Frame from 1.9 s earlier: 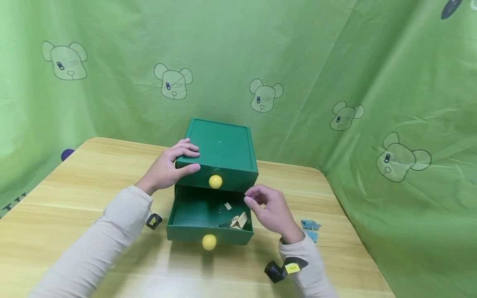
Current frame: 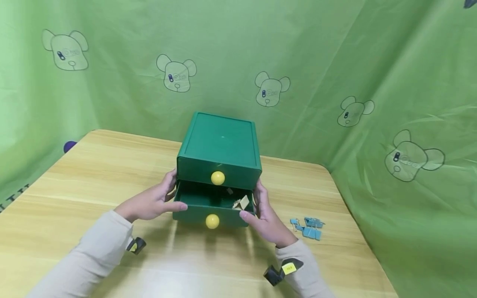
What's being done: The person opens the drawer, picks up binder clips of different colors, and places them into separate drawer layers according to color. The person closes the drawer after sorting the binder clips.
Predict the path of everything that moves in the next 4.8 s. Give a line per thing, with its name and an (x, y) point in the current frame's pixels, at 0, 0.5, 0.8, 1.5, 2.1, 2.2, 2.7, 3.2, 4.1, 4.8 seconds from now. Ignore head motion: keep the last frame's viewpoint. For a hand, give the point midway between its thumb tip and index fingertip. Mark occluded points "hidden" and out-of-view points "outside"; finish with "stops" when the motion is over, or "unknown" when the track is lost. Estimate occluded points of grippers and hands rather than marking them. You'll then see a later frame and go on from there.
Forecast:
green drawer with yellow knob: (213, 210) (212, 202) (214, 197) stops
green drawer with yellow knob: hidden (210, 210) (210, 210) (210, 210) (210, 210) (210, 210) (210, 209) (209, 212) (208, 226) (207, 228)
left hand: (195, 184) (194, 178) (194, 177) (194, 178) (204, 163) stops
right hand: (259, 192) (261, 190) (263, 191) (263, 191) (229, 219) (226, 221) (221, 218) (221, 225) (219, 249) (218, 254)

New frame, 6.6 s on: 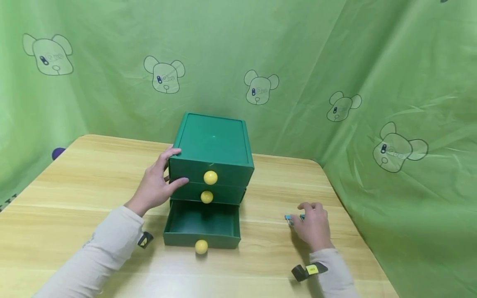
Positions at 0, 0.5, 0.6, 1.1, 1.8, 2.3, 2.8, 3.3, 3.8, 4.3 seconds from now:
large blue binder clip: hidden hidden hidden hidden hidden hidden (302, 228) (298, 225) (293, 222) (288, 220)
right hand: (306, 211) (306, 218) (306, 219) (306, 222) (310, 215) (306, 223) (305, 225) (302, 222) (297, 218) (291, 216)

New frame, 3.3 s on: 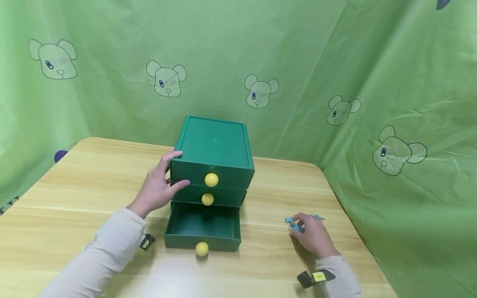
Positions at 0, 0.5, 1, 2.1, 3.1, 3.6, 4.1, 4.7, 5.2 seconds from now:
large blue binder clip: (298, 228) (293, 225) (288, 222) (274, 219) (265, 218) (260, 217) (255, 218) (248, 219) (238, 220)
right hand: (303, 224) (297, 221) (292, 218) (277, 215) (268, 213) (263, 212) (258, 213) (250, 214) (242, 216)

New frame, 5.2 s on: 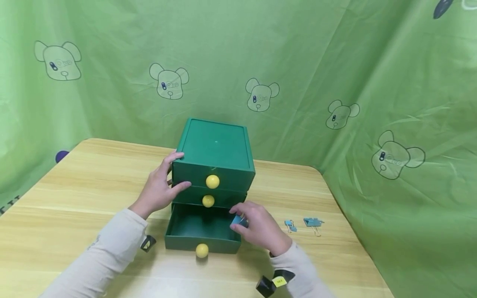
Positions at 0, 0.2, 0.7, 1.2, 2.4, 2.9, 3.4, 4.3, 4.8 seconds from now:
large blue binder clip: (238, 222) (235, 222) (227, 224) (223, 224) (212, 236) stops
right hand: (242, 218) (239, 219) (231, 221) (226, 221) (253, 215) (278, 209) (301, 207) (311, 217) (313, 222)

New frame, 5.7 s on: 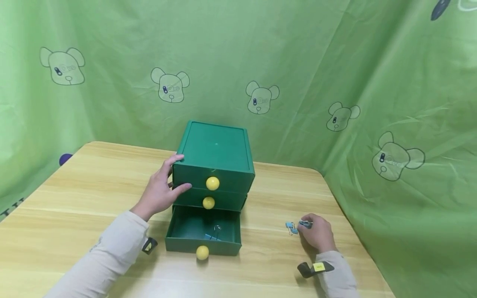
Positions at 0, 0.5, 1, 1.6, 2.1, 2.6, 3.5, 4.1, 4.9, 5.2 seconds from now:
large blue binder clip: (306, 223) (300, 220) (293, 216) (286, 213) (279, 212) (272, 212) (260, 213) (253, 215) (243, 217) (238, 216)
right hand: (311, 222) (306, 218) (299, 213) (290, 210) (285, 210) (276, 211) (265, 212) (258, 214) (250, 216) (246, 216)

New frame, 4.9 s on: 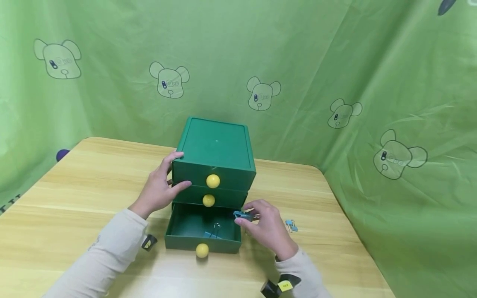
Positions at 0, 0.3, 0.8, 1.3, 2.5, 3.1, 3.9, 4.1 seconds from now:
large blue binder clip: (244, 215) (239, 214) (231, 215) (219, 215) stops
right hand: (251, 214) (247, 214) (244, 213) (249, 211) (277, 209) (288, 213) (298, 222) (298, 223)

